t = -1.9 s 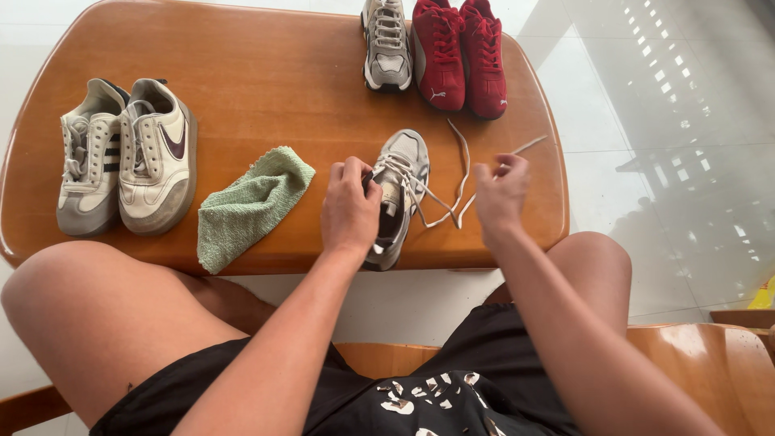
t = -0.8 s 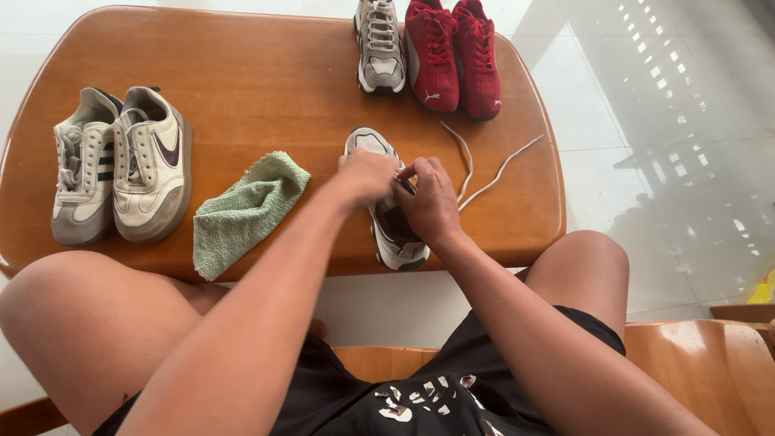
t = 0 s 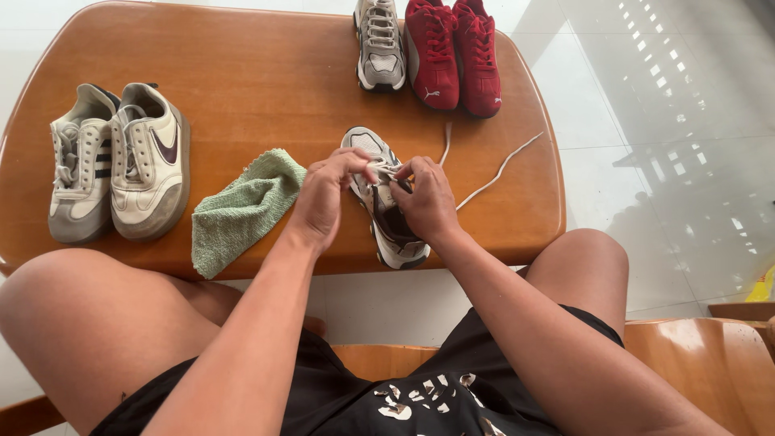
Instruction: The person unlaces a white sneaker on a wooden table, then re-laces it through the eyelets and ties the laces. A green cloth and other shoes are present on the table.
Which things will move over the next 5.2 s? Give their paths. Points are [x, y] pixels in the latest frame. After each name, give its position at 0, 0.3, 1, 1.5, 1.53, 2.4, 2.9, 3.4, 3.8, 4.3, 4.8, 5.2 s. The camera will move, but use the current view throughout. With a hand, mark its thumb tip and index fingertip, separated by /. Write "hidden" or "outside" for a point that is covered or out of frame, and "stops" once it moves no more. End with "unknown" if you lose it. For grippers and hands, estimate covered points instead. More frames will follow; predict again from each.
left hand: [357, 163]/[369, 183] [366, 161]/[353, 138] [374, 164]/[382, 173] [378, 179]/[372, 168] [380, 181]/[375, 170] [336, 151]/[334, 156] [380, 172]/[388, 158] [382, 171]/[380, 162] [385, 168]/[375, 165] [377, 167]/[375, 175] [378, 161]/[370, 166] [367, 153]/[359, 157]

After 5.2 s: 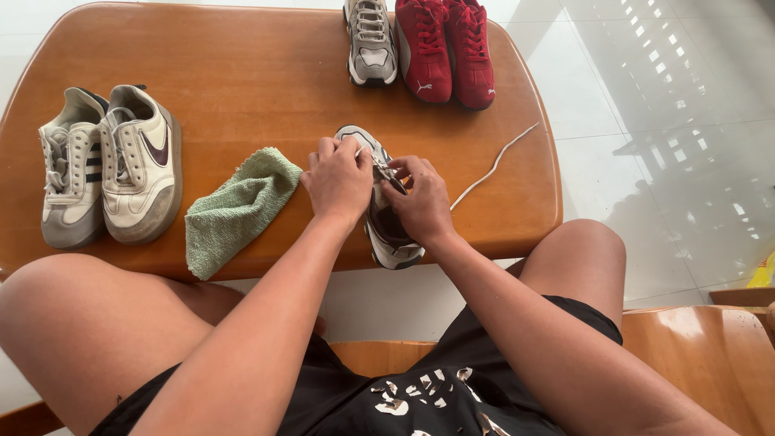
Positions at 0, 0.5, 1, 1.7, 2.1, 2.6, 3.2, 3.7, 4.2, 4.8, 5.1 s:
white and grey sneaker: [380, 199] [380, 197] [383, 185] [369, 165] [374, 165] [366, 166] [370, 165] [377, 171] [374, 174] [365, 170] [365, 172]
white shoelace: [378, 167] [363, 180] [404, 188] [384, 177] [380, 172] [331, 136] [323, 124] [315, 122] [361, 152] [381, 182] [382, 184]
left hand: [366, 152]/[358, 155] [357, 188]/[353, 199] [351, 165]/[373, 148] [380, 203]/[366, 199] [362, 148]/[354, 149] [307, 99]/[286, 69] [383, 184]/[382, 169] [385, 164]/[380, 163] [373, 129]/[369, 131] [383, 201]/[377, 179] [384, 203]/[377, 181]
right hand: [382, 182]/[391, 170] [391, 179]/[400, 169] [423, 178]/[425, 165] [411, 194]/[413, 158] [409, 197]/[398, 171] [402, 192]/[400, 181] [391, 191]/[393, 180] [388, 192]/[392, 184] [393, 186]/[394, 184] [394, 191]/[395, 182] [388, 196]/[392, 186]

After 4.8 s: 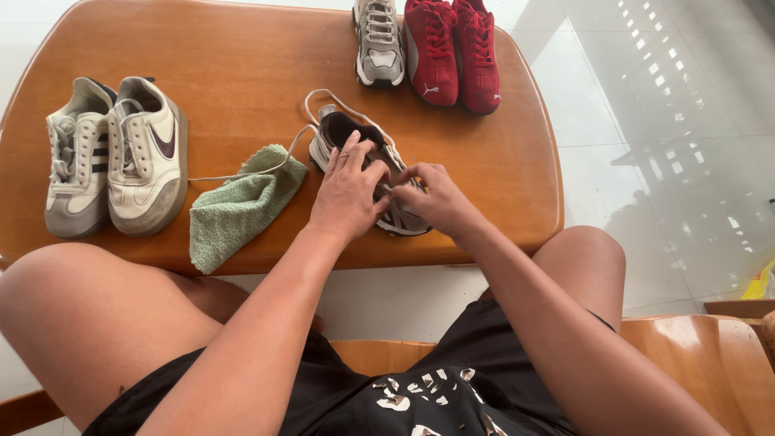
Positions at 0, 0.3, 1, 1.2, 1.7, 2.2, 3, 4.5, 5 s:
left hand: [388, 201]/[382, 179] [388, 203]/[382, 181] [392, 207]/[380, 183] [392, 206]/[381, 179] [384, 208]/[369, 183] [382, 209]/[375, 180] [382, 205]/[369, 174] stops
right hand: [399, 191]/[399, 182] [392, 196]/[396, 186] [400, 192]/[401, 189] [391, 202]/[392, 188] [404, 186]/[406, 195] [380, 198]/[386, 183] [404, 184]/[404, 167] [381, 191]/[388, 189] [389, 192]/[398, 184]

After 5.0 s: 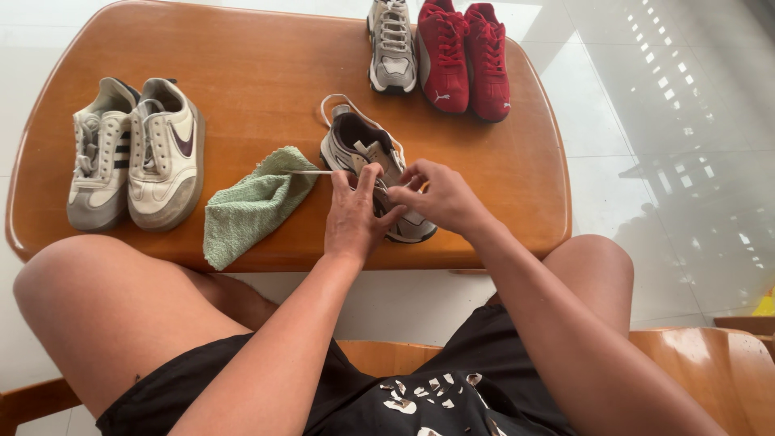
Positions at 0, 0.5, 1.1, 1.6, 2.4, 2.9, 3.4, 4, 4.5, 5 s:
white shoelace: [385, 187] [389, 190] [386, 188] [384, 185] [409, 179] [395, 190] [419, 156] [407, 169] [403, 145] [404, 147]
left hand: [402, 211]/[378, 171] [402, 212]/[380, 172] [401, 213]/[379, 172] [396, 213]/[380, 171] [396, 211]/[380, 171] [404, 212]/[378, 172] [399, 201]/[384, 176] [402, 199]/[398, 193] [396, 106]/[396, 116] [416, 191]/[403, 182]
right hand: [398, 194]/[407, 186] [399, 190]/[399, 194] [392, 194]/[397, 192] [386, 202]/[393, 189] [385, 204]/[397, 197] [404, 200]/[399, 196] [442, 94]/[444, 87] [418, 188]/[413, 169] [409, 210]/[419, 192] [418, 194]/[417, 175]

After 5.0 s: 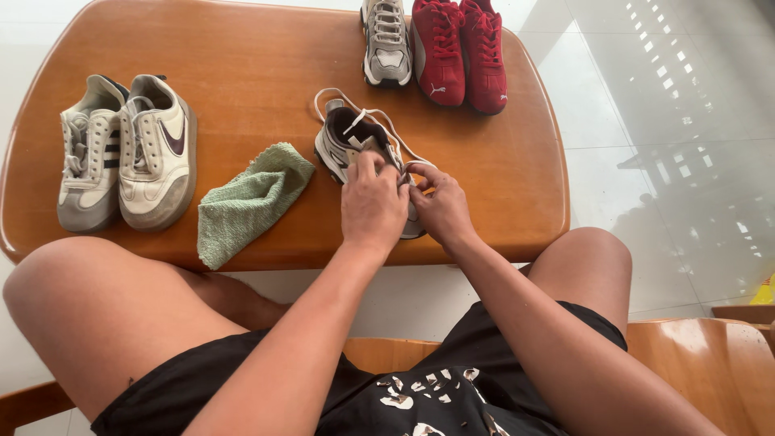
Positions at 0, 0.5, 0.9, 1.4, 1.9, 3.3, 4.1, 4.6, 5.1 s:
white and grey sneaker: [371, 166] [371, 169] [368, 168] [373, 170] [372, 171] [367, 182] [376, 173] [377, 168] [373, 167]
white shoelace: [395, 143] [396, 146] [398, 151] [347, 128] [337, 152] [315, 159] [376, 167] [377, 179] [335, 179]
left hand: [407, 187]/[395, 178] [409, 183]/[394, 190] [411, 183]/[400, 182] [418, 192]/[403, 196] [407, 196]/[409, 188] [396, 179]/[388, 200] [376, 134]/[385, 149] [395, 176]/[370, 175] [408, 178]/[402, 185]
right hand: [410, 190]/[409, 171] [408, 185]/[409, 170] [418, 181]/[401, 150] [380, 114]/[348, 93] [393, 160]/[395, 149] [393, 203]/[385, 202] [401, 189]/[410, 167] [408, 178]/[410, 173] [411, 181]/[412, 170]

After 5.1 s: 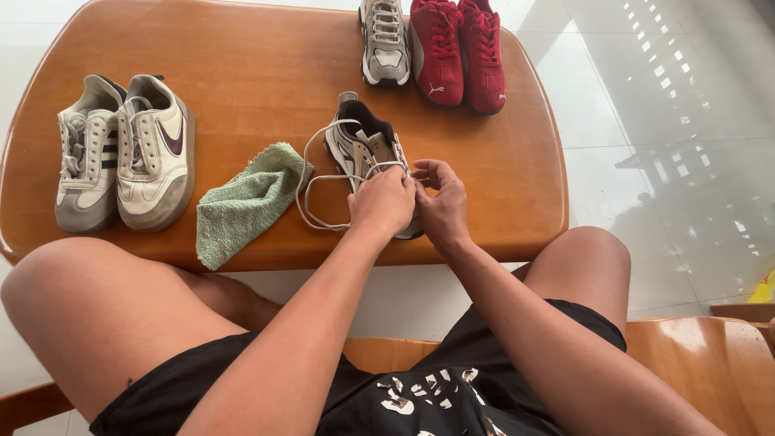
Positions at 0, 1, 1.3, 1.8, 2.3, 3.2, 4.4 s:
left hand: [409, 177]/[403, 184] [397, 222]/[383, 233] [394, 228]/[382, 233] [395, 232]/[386, 232] [393, 231]/[393, 229] [393, 228]/[386, 233] [326, 146]/[282, 118]
right hand: [413, 180]/[413, 169] [402, 187]/[402, 178] [402, 187]/[398, 171] [400, 179]/[403, 175] [403, 177]/[405, 173] [403, 175]/[399, 174] [381, 180]/[384, 172]

